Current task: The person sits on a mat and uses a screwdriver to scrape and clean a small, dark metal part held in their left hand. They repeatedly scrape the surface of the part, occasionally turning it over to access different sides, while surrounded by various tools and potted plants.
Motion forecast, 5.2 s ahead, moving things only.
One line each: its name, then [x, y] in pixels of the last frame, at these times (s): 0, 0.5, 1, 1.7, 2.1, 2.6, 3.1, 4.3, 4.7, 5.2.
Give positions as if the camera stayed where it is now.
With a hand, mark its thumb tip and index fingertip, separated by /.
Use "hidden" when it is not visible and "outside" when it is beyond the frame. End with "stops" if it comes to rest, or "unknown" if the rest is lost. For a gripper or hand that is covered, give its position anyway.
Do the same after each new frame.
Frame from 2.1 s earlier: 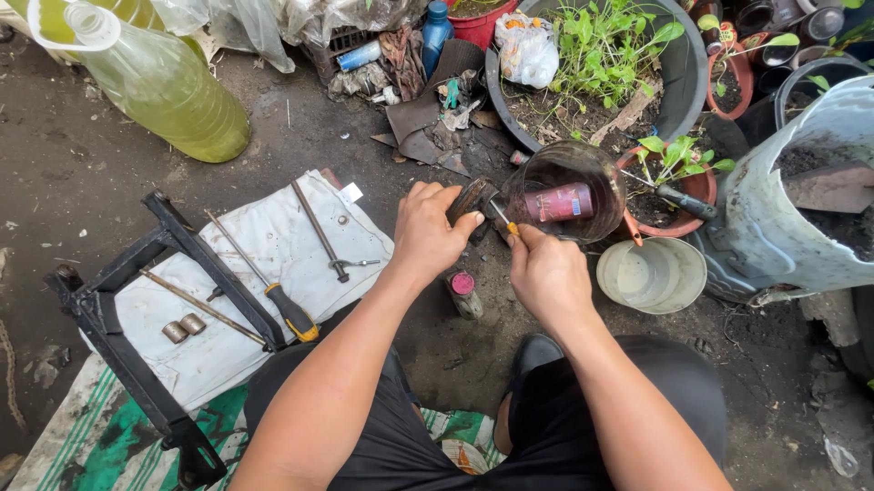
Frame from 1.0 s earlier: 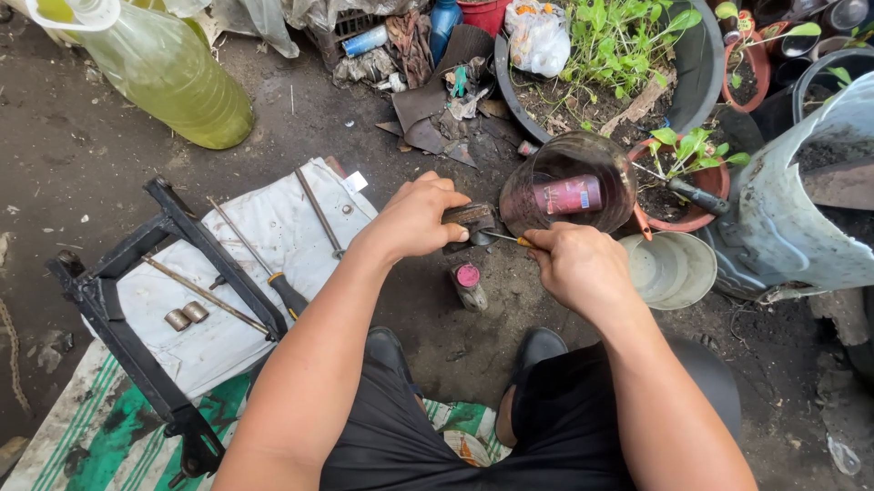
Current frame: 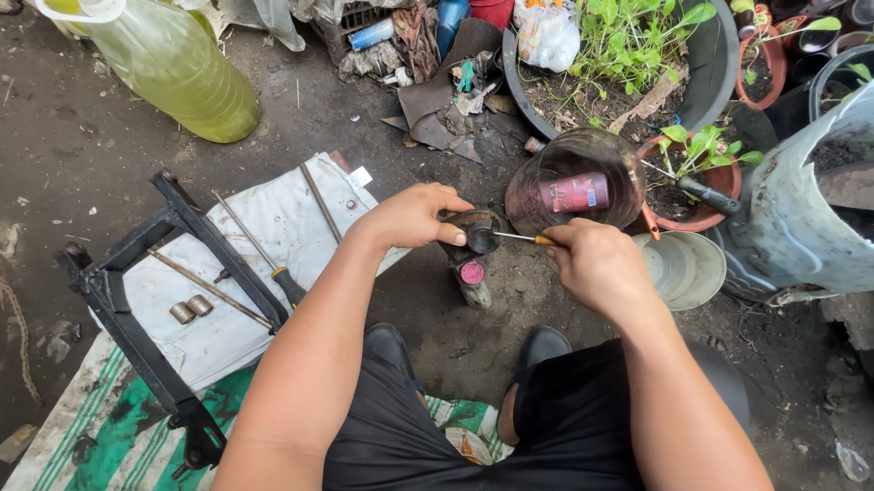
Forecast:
small dark metal part: [472, 232] [473, 193] [482, 188] [468, 187] [476, 184] [471, 194] [469, 188] [479, 182] stops
small orange-handled screwdriver with bent tip: [537, 240] [543, 221] [535, 229] [525, 229] [522, 229] [527, 222] [515, 227] [529, 207] [523, 223] [521, 218]
left hand: [464, 243]/[467, 213] [475, 206]/[467, 175] [482, 198]/[472, 171] [477, 198]/[453, 183] [478, 202]/[459, 193] [475, 208]/[454, 192] [470, 203]/[452, 194] [484, 197]/[462, 185] [480, 199]/[456, 182] [482, 199]/[455, 179]
right hand: [555, 250]/[546, 238] [553, 235]/[535, 223] [539, 244]/[530, 230] [530, 247]/[522, 224] [526, 247]/[520, 223] [530, 240]/[525, 215] [519, 244]/[515, 220] [532, 221]/[529, 200] [525, 241]/[520, 218] [526, 234]/[521, 214]

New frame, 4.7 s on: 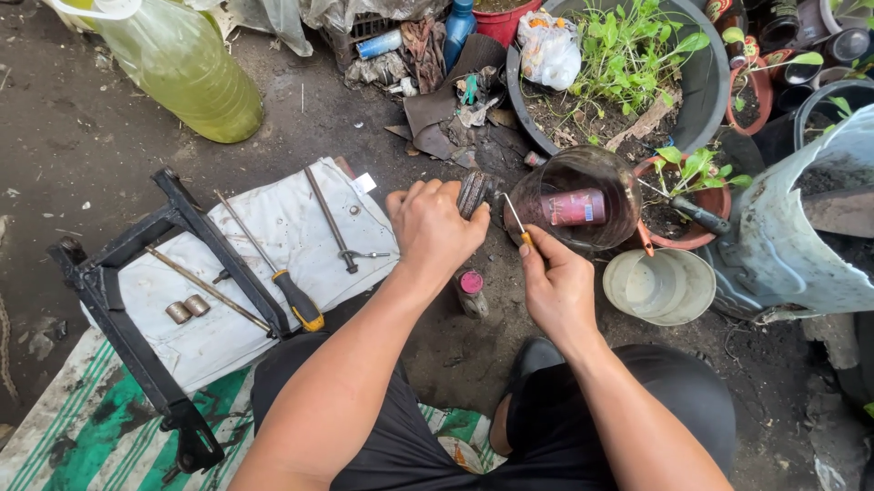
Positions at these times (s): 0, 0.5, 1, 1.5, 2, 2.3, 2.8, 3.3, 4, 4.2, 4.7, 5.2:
small dark metal part: [477, 194] [479, 190] [483, 195] [485, 194] [485, 194] [486, 195] [489, 196] [496, 208] [505, 219] [493, 206] [489, 206] [486, 197]
small orange-handled screwdriver with bent tip: [524, 235] [522, 230] [528, 225] [534, 218] [531, 228] [531, 222] [538, 234] [540, 237] [537, 225] [551, 223] [539, 221] [534, 245]
left hand: [482, 209]/[459, 192] [484, 209]/[458, 188] [488, 212]/[464, 188] [491, 209]/[466, 187] [491, 207]/[468, 182] [491, 207]/[469, 183] [489, 212]/[479, 178] [495, 227]/[491, 191] [497, 242]/[496, 208] [488, 227]/[485, 193] [482, 226]/[481, 191] [482, 217]/[478, 182]
right hand: [526, 252]/[522, 230] [527, 245]/[522, 225] [529, 241]/[526, 221] [536, 231]/[533, 213] [533, 243]/[528, 224] [534, 238]/[530, 218] [540, 252]/[535, 232] [543, 254]/[538, 235] [540, 240]/[538, 222] [551, 240]/[550, 222] [541, 235]/[536, 219] [538, 258]/[529, 245]

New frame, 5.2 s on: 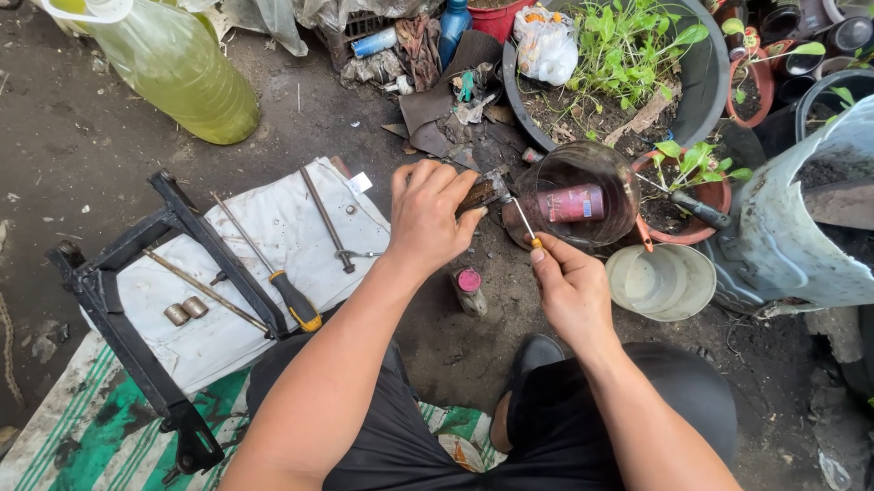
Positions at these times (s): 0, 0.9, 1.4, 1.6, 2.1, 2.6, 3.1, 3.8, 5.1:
small dark metal part: [485, 192] [491, 198] [488, 194] [492, 196] [498, 205] [493, 202] [495, 203] [474, 206] [483, 237]
small orange-handled screwdriver with bent tip: [534, 240] [539, 230] [542, 238] [538, 231] [544, 216] [530, 230] [546, 214] [536, 234] [531, 243]
left hand: [481, 212]/[476, 177] [485, 215]/[484, 182] [481, 214]/[481, 178] [485, 217]/[486, 182] [493, 222]/[491, 187] [493, 211]/[486, 184] [491, 208]/[490, 182] [461, 223]/[470, 188] [473, 255]/[487, 223]
right hand: [537, 253]/[529, 240] [542, 247]/[537, 230] [546, 254]/[539, 239] [542, 248]/[537, 232] [545, 231]/[539, 215] [534, 242]/[523, 231] [552, 223]/[536, 215] [542, 242]/[526, 240] [535, 257]/[526, 245]

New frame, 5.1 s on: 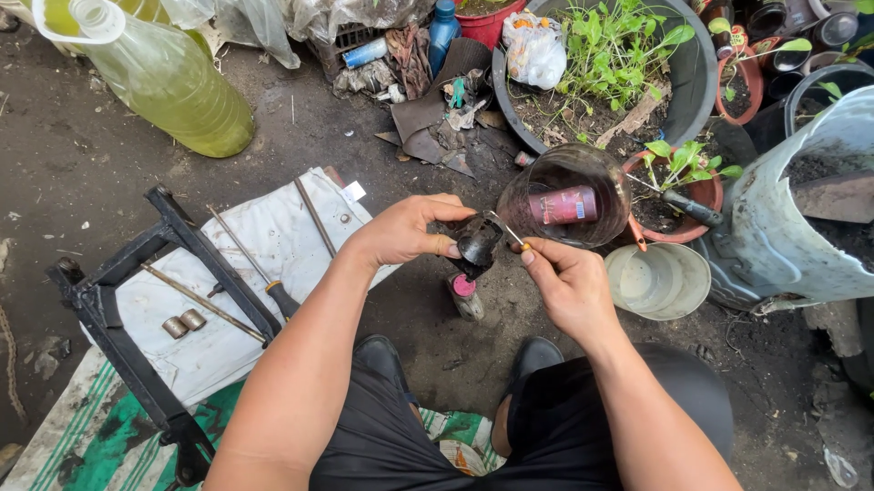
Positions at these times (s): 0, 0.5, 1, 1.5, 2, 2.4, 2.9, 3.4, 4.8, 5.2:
small dark metal part: [475, 241] [472, 239] [474, 241] [469, 223] [439, 195] [441, 181] [451, 172] [445, 176] [435, 182] [434, 182]
small orange-handled screwdriver with bent tip: [523, 245] [532, 246] [522, 244] [560, 233] [515, 229] [484, 257] [481, 268] [513, 238] [523, 243] [490, 281]
left hand: [466, 259]/[479, 227] [462, 256]/[475, 224] [465, 261]/[477, 230] [459, 231]/[471, 212] [437, 211]/[425, 190] [443, 200]/[427, 180] [451, 194]/[439, 180] [446, 198]/[434, 161] [436, 204]/[422, 175] [435, 203]/[421, 172]
right hand: [527, 259]/[518, 248] [539, 261]/[528, 250] [529, 259]/[519, 247] [565, 249]/[550, 240] [523, 257]/[520, 240] [485, 279]/[492, 274] [485, 291]/[489, 283] [515, 268]/[514, 248] [538, 270]/[531, 249] [501, 295]/[494, 286]

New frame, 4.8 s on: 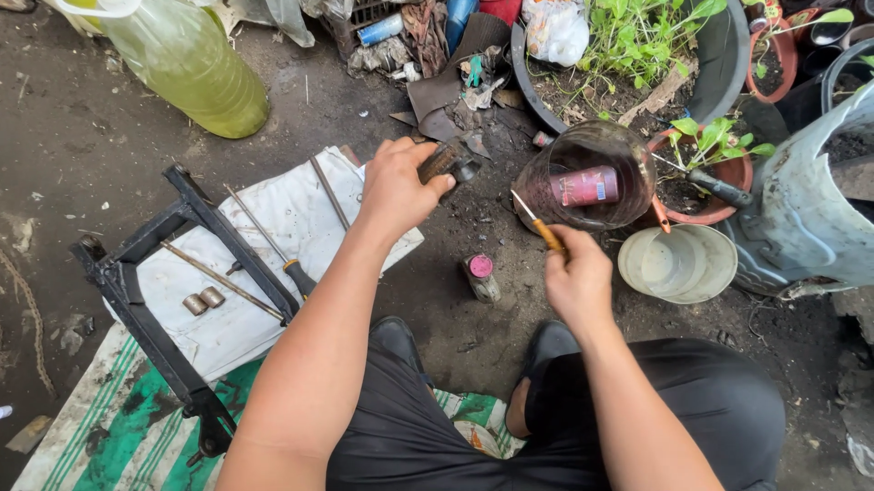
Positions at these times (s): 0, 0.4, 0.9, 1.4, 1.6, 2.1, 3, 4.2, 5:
small orange-handled screwdriver with bent tip: [539, 225] [504, 266] [502, 238] [524, 223] [557, 223] [548, 221] [573, 203] stops
right hand: [555, 253]/[547, 231] [515, 280]/[508, 271] [515, 263]/[510, 238] [526, 250]/[531, 232] [551, 246]/[559, 234] [549, 242]/[545, 233] [587, 209]/[572, 216] [587, 209]/[583, 214] [588, 213]/[583, 218]

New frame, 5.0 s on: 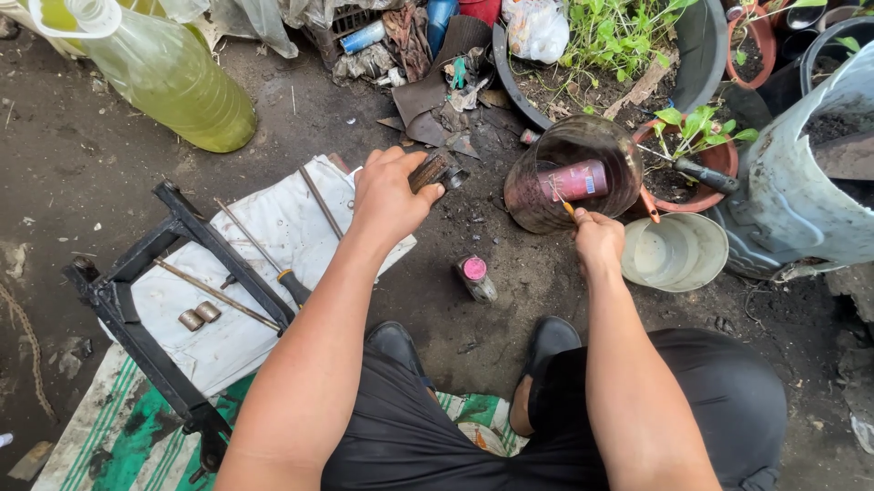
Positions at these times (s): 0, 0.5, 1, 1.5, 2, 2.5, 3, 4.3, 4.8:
small dark metal part: [436, 170] [438, 173] [438, 173] [440, 173] [439, 174] [453, 169] [453, 185] [455, 193] [463, 195]
small orange-handled screwdriver with bent tip: [567, 206] [575, 201] [575, 200] [555, 226] [534, 238] [535, 193] [533, 210] [528, 210] [537, 217]
left hand: [438, 193]/[425, 161] [438, 193]/[425, 161] [438, 193]/[426, 161] [440, 193]/[427, 162] [439, 195]/[428, 163] [455, 192]/[436, 160] [453, 207]/[450, 168] [458, 214]/[453, 175] [458, 208]/[457, 171]
right hand: [579, 211]/[574, 216] [587, 204]/[589, 210] [588, 206]/[584, 209] [554, 241]/[557, 234] [533, 251]/[535, 245] [548, 215]/[537, 196] [548, 222]/[535, 210] [540, 225]/[529, 212] [545, 233]/[537, 208]

